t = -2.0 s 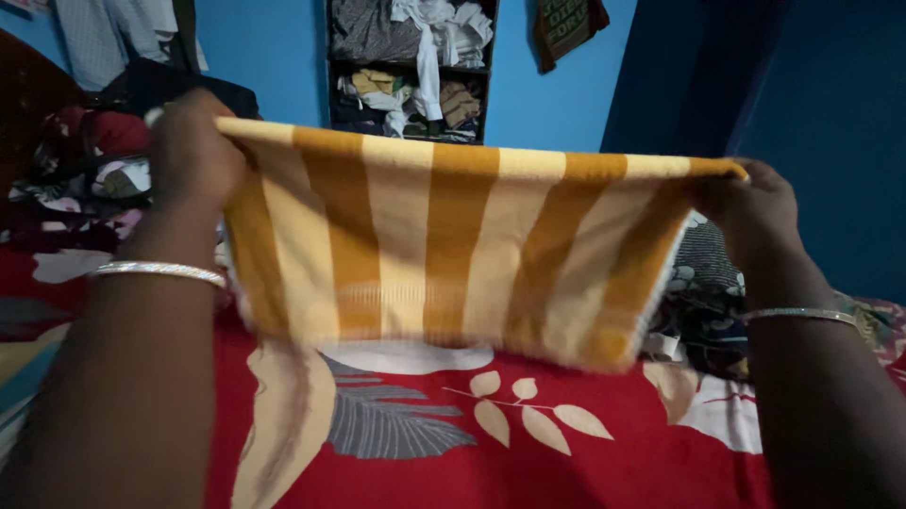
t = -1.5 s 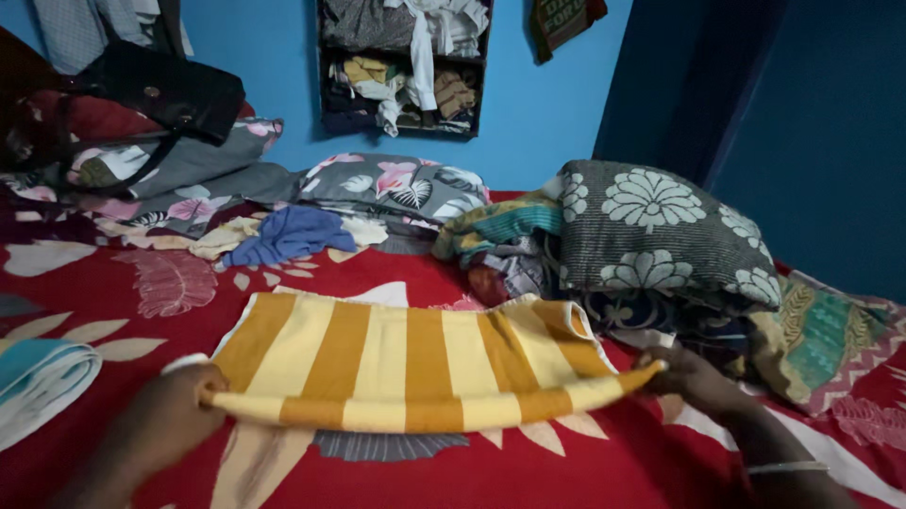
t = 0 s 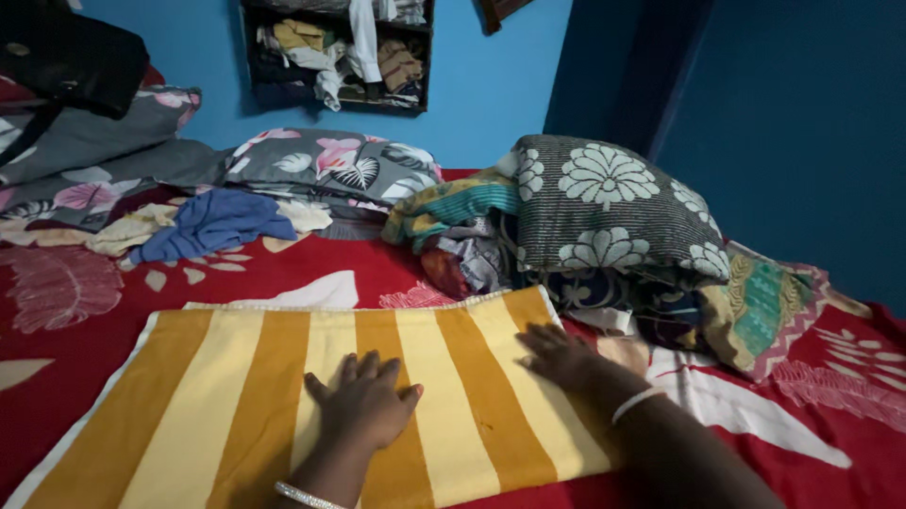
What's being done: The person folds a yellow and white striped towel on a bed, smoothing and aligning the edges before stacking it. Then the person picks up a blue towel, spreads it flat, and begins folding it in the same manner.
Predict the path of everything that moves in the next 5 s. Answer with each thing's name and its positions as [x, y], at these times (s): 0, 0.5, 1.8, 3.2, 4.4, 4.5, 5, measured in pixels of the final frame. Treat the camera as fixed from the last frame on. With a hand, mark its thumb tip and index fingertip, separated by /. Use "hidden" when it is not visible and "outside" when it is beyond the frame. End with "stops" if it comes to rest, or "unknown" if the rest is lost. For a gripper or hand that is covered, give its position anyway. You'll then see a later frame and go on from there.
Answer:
left hand: [416, 391]/[391, 362] [404, 390]/[385, 364] [410, 390]/[382, 363] [212, 412]/[173, 378] [199, 379]/[173, 352] [256, 371]/[243, 341] [239, 350]/[219, 320]
right hand: [527, 371]/[516, 353] [403, 389]/[392, 368] [444, 384]/[444, 352] [430, 390]/[421, 358] [435, 389]/[420, 356] stops

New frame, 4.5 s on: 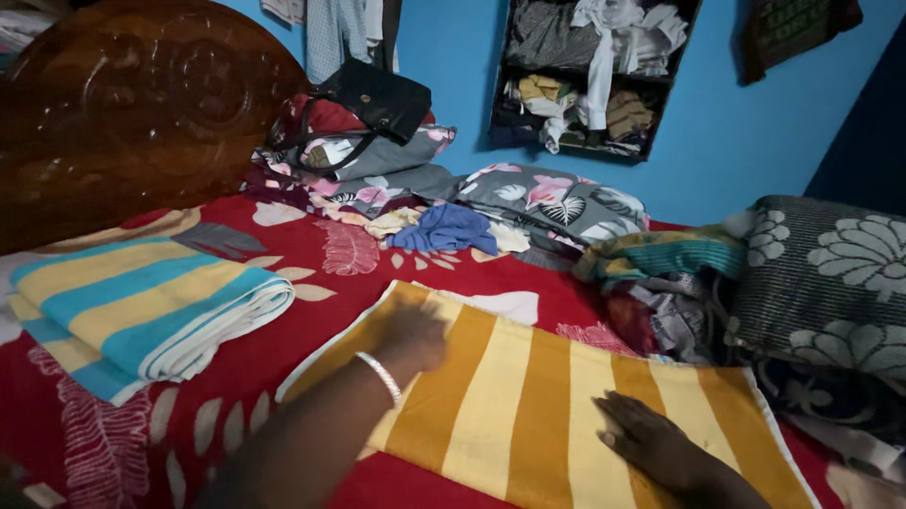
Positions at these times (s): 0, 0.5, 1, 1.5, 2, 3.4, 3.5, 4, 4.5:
left hand: [454, 351]/[450, 324] [446, 330]/[438, 301] [467, 328]/[452, 299] [448, 339]/[433, 312] [473, 335]/[462, 298] [462, 343]/[439, 313] [463, 344]/[442, 312] [505, 374]/[497, 329] [507, 387]/[497, 346]
right hand: [606, 440]/[597, 399] [609, 445]/[594, 403] [601, 438]/[594, 398] [598, 437]/[592, 401] [598, 438]/[593, 400] [608, 441]/[606, 401] [610, 441]/[607, 403] [629, 437]/[635, 403] [621, 422]/[620, 400]

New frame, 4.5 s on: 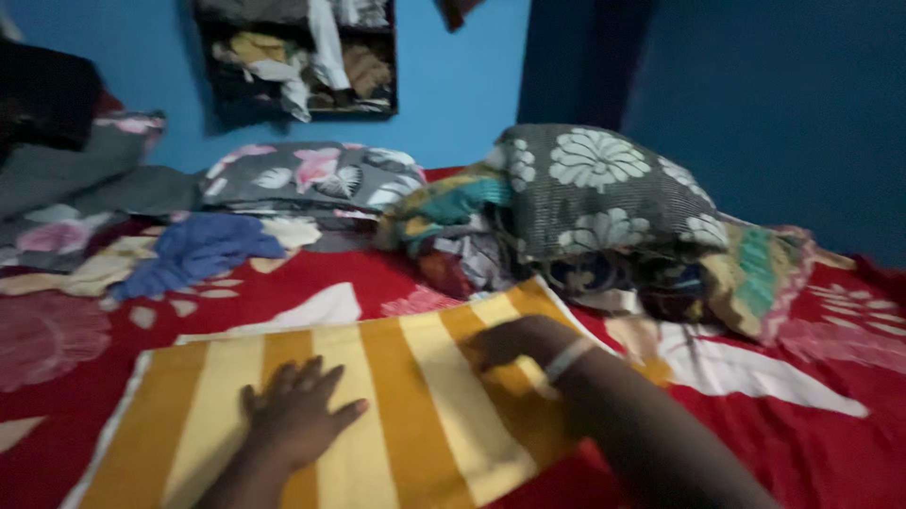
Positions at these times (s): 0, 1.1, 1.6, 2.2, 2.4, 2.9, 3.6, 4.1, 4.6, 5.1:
left hand: [365, 408]/[338, 368] [383, 400]/[358, 354] [397, 412]/[369, 373] [409, 394]/[409, 359] [513, 367]/[513, 362] [539, 340]/[512, 320] [404, 361]/[382, 338] [247, 357]/[202, 342] [354, 370]/[329, 346] [339, 337]/[297, 297]
right hand: [475, 375]/[468, 355] [500, 346]/[505, 320] [486, 386]/[479, 349] [523, 365]/[521, 335] [522, 371]/[520, 339] [528, 372]/[523, 347] [511, 366]/[508, 336] [521, 378]/[507, 363] [519, 370]/[510, 344] [514, 370]/[509, 344]

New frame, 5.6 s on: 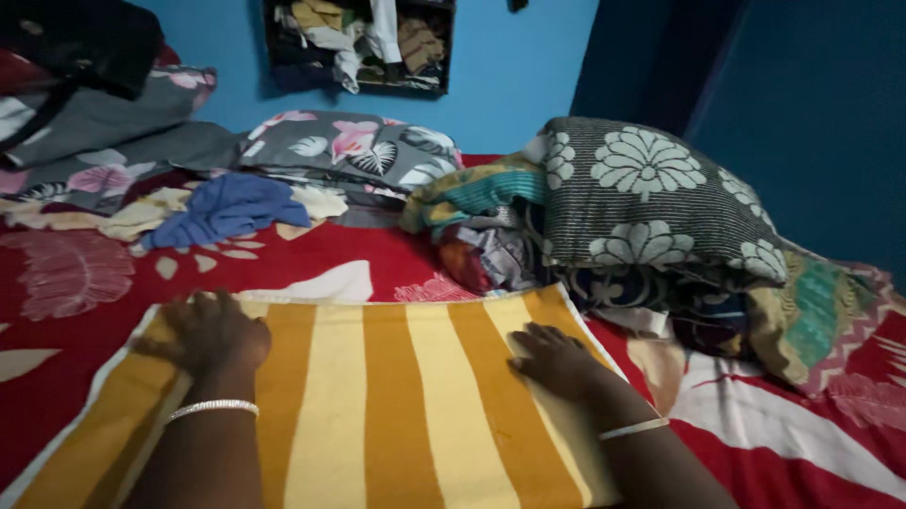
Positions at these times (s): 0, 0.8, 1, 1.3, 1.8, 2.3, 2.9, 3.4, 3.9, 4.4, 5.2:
yellow and white striped towel: [375, 396] [375, 396] [375, 396] [375, 396] [375, 396] [378, 396] [330, 405] [265, 409] [253, 412] [253, 401] [253, 401]
left hand: [274, 318]/[233, 292] [453, 371]/[426, 337] [451, 368]/[423, 334] [449, 371]/[421, 334] [448, 369]/[417, 336] [461, 397]/[438, 350] [526, 490]/[525, 442] [350, 266]/[333, 255] [365, 341]/[330, 302] [415, 387]/[399, 354] [476, 431]/[450, 366]
right hand: [516, 368]/[518, 334] [534, 362]/[533, 337] [534, 336]/[542, 311] [435, 356]/[427, 327] [551, 341]/[547, 325] [626, 384]/[643, 394] [584, 348]/[559, 295] [394, 414]/[366, 357] outside/[290, 492] [397, 375]/[370, 344] [422, 339]/[410, 324]

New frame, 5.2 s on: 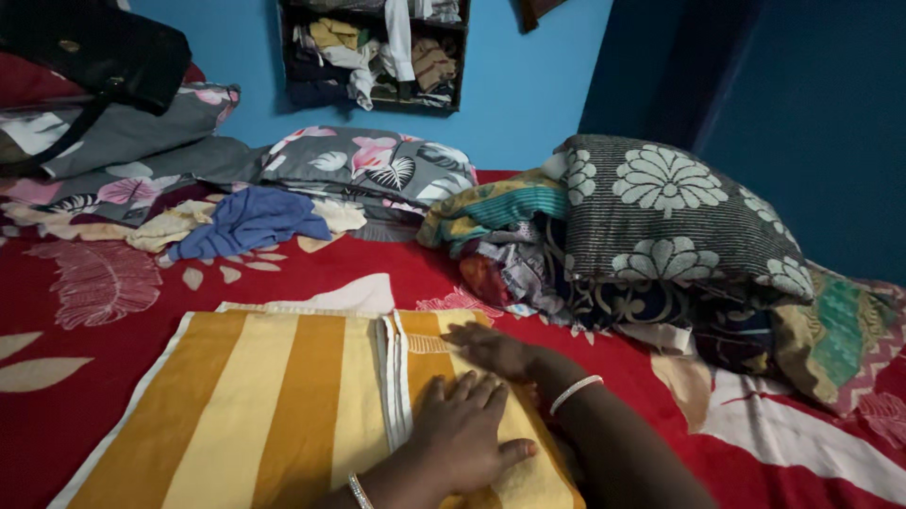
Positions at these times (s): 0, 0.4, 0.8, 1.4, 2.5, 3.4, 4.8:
left hand: [533, 446]/[499, 381] [541, 467]/[509, 393] [554, 477]/[522, 404] [449, 389]/[442, 361] [463, 396]/[462, 360] [485, 360]/[490, 332] [469, 351]/[454, 321]
right hand: [463, 353]/[448, 337] [471, 346]/[453, 340] [448, 368]/[426, 352] [463, 382]/[446, 351] [438, 499]/[379, 466] [425, 492]/[382, 477] [427, 499]/[378, 477]

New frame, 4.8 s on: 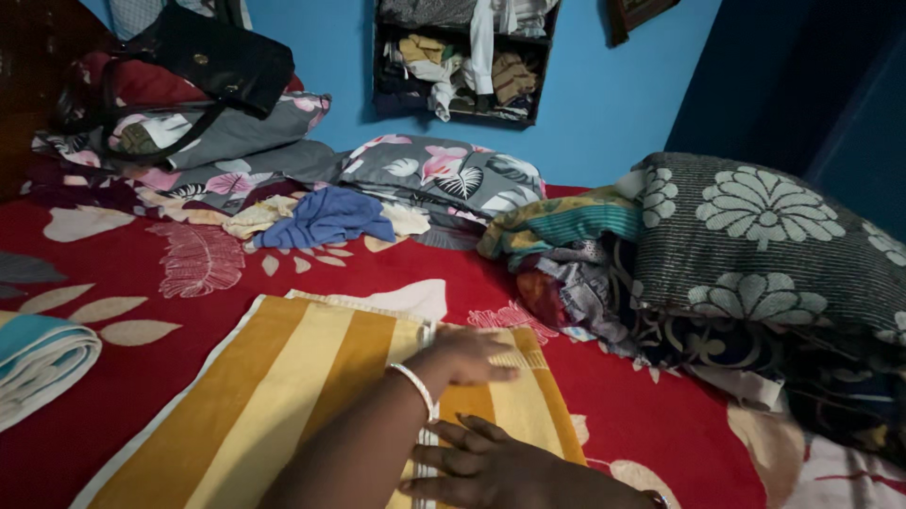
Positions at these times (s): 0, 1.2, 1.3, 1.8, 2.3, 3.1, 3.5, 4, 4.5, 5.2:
yellow and white striped towel: [361, 406] [361, 406] [361, 406] [361, 406] [361, 406] [379, 451] [410, 439] [469, 435] [490, 455] [504, 439]
left hand: [520, 376]/[508, 342] [450, 327]/[442, 297] [468, 336]/[467, 309] [501, 371]/[486, 336] [351, 311]/[336, 297] [218, 390]/[201, 376] [274, 333]/[278, 283] [491, 395]/[478, 382] [523, 354]/[518, 312] [594, 430]/[566, 365]
right hand: outside/[410, 488] outside/[411, 481] outside/[413, 481] outside/[410, 491] outside outside outside outside [536, 431]/[508, 387] [567, 364]/[564, 333]

